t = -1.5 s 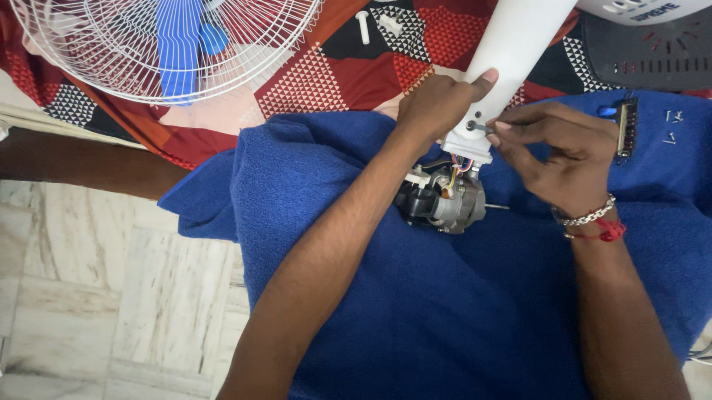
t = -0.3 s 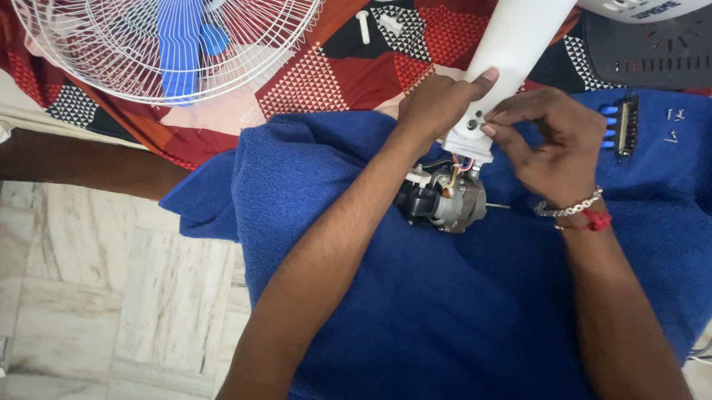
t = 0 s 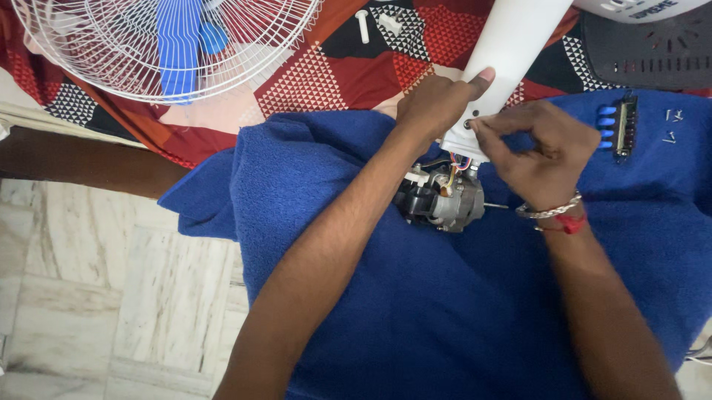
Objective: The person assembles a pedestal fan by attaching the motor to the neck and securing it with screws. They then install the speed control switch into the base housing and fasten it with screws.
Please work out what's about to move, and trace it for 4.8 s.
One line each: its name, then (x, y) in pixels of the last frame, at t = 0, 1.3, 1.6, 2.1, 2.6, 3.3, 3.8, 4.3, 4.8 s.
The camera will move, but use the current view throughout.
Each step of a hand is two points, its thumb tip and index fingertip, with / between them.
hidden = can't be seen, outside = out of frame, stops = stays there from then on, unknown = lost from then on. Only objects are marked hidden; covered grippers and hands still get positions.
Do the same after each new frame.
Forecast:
white fan stand with attached motor: (515, 39) (515, 39) (523, 28) (529, 19) (525, 23) (523, 20) (530, 15) (526, 15) (532, 11)
left hand: (492, 73)/(469, 108) (485, 78)/(476, 103) (487, 81)/(476, 104) (487, 81)/(469, 112) (486, 84)/(471, 110) (487, 80)/(474, 106) (487, 78)/(480, 105) (488, 77)/(476, 98) (492, 77)/(482, 101)
right hand: (482, 120)/(503, 122) (478, 122)/(479, 111) (498, 110)/(510, 115) (480, 139)/(486, 129) (497, 116)/(509, 122) (498, 106)/(513, 114) (499, 159)/(488, 144) (499, 136)/(497, 118) (489, 135)/(501, 123)

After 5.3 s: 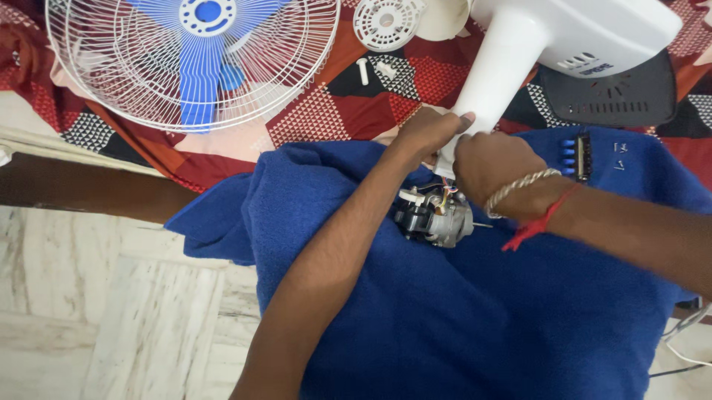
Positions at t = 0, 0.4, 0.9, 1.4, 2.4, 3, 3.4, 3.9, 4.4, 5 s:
metal hex key: hidden (463, 148) hidden hidden hidden hidden hidden hidden hidden (528, 141)
left hand: (472, 115)/(460, 134) (471, 115)/(463, 132) (473, 115)/(463, 132) (472, 113)/(464, 126) (475, 115)/(460, 127) (471, 113)/(461, 135) (475, 113)/(459, 127) (472, 113)/(459, 132) (471, 114)/(461, 129) (472, 149)/(463, 132)
right hand: (467, 165)/(480, 165) (486, 155)/(473, 127) (495, 160)/(495, 149) (482, 164)/(487, 152) (481, 163)/(487, 154) (463, 162)/(477, 151) (472, 174)/(488, 164) (461, 155)/(478, 159) (462, 140)/(462, 143) (529, 155)/(539, 150)

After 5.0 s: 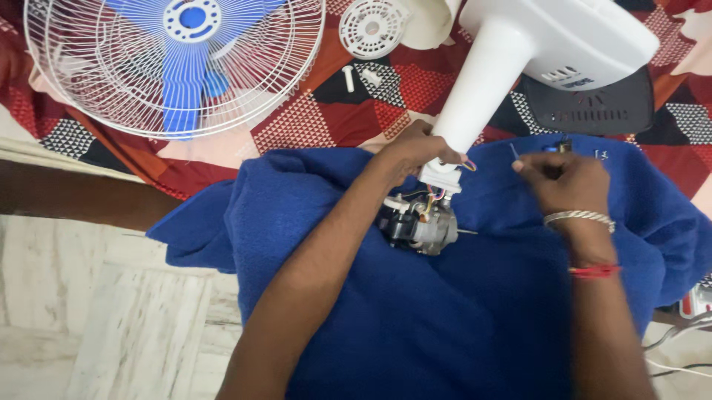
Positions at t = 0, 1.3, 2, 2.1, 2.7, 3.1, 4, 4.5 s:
white plastic wing knob: (372, 77) (372, 77) (391, 74) (406, 71) (475, 146) (475, 151) (460, 150) (459, 151)
left hand: (461, 161)/(453, 144) (449, 177)/(432, 149) (395, 127)/(382, 116) (399, 121)/(386, 112) (445, 138)/(444, 142) stops
right hand: (517, 167)/(527, 161) (429, 101)/(436, 94) (397, 82)/(396, 62) (416, 85)/(409, 62) (466, 156)/(471, 140) (468, 159)/(475, 144) (457, 167)/(462, 136) (450, 158)/(462, 135)

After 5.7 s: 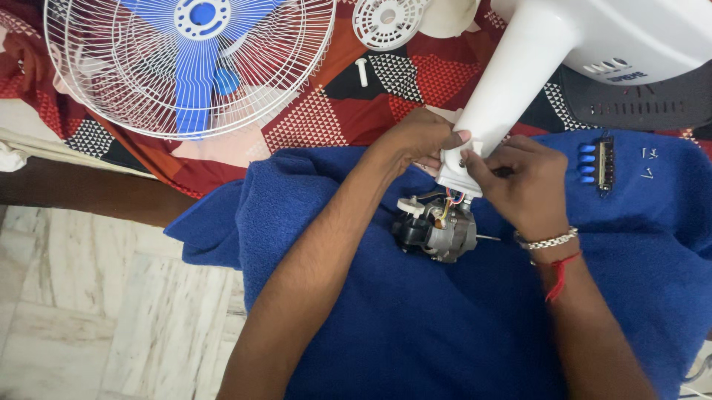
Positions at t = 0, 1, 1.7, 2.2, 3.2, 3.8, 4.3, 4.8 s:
left hand: (469, 135)/(463, 140) (470, 134)/(462, 138) (471, 134)/(462, 141) (467, 134)/(459, 140) (469, 132)/(461, 140) (470, 132)/(462, 135) (463, 133)/(468, 122) (465, 133)/(463, 135)
right hand: (466, 154)/(485, 163) (476, 169)/(488, 141) (475, 174)/(484, 145) (461, 152)/(482, 159) (475, 168)/(484, 140) (473, 161)/(484, 139) (466, 162)/(491, 151) (461, 159)/(470, 134)

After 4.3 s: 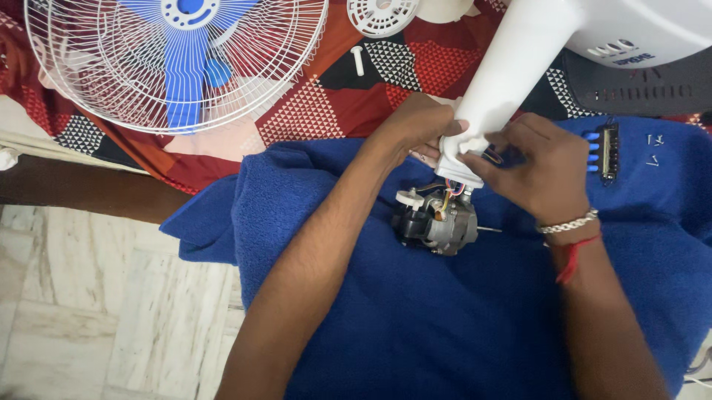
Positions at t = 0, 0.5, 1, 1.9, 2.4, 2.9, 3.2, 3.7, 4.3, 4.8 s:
left hand: (465, 123)/(470, 111) (466, 123)/(465, 125) (467, 122)/(461, 124) (461, 118)/(465, 107) (463, 119)/(465, 121) (463, 120)/(465, 120) (464, 120)/(465, 120) (464, 120)/(468, 117) (461, 122)/(465, 123) (461, 121)/(465, 122)
right hand: (467, 153)/(493, 141) (462, 150)/(472, 124) (466, 159)/(475, 134) (475, 163)/(469, 140) (461, 157)/(495, 143) (464, 146)/(492, 159) (462, 141)/(476, 164) (470, 167)/(469, 126) (457, 162)/(481, 126) (464, 158)/(481, 138)

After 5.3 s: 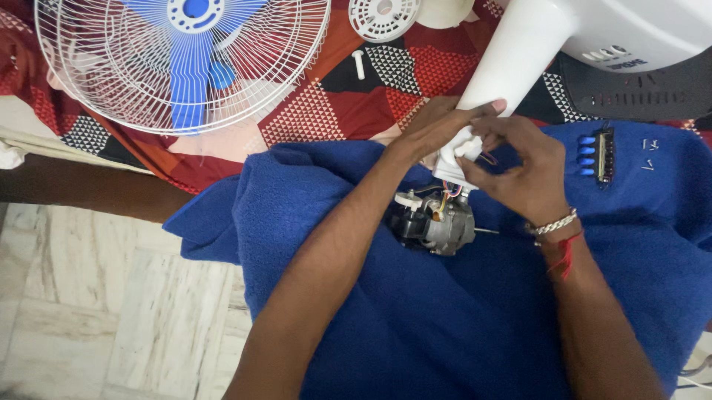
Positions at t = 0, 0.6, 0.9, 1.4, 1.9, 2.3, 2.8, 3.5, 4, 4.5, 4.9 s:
white fan stand with attached motor: (512, 58) (506, 58) (498, 44) (500, 51) (506, 54) (502, 52) (505, 54) (506, 54) (505, 55) (511, 66) (516, 74)
left hand: (498, 108)/(481, 127) (505, 104)/(501, 123) (499, 107)/(499, 109) (499, 97)/(503, 110) (499, 99)/(501, 112) (496, 93)/(500, 114) (488, 81)/(505, 103) (489, 81)/(504, 101) (481, 74)/(504, 95) (493, 108)/(477, 134) (493, 217)/(451, 156)
right hand: (460, 159)/(477, 125) (452, 156)/(463, 133) (458, 158)/(467, 136) (467, 165)/(468, 138) (459, 163)/(481, 139) (452, 160)/(487, 143) (459, 153)/(486, 152) (462, 146)/(488, 163) (463, 146)/(481, 153) (547, 140)/(526, 66) (527, 136)/(543, 71)

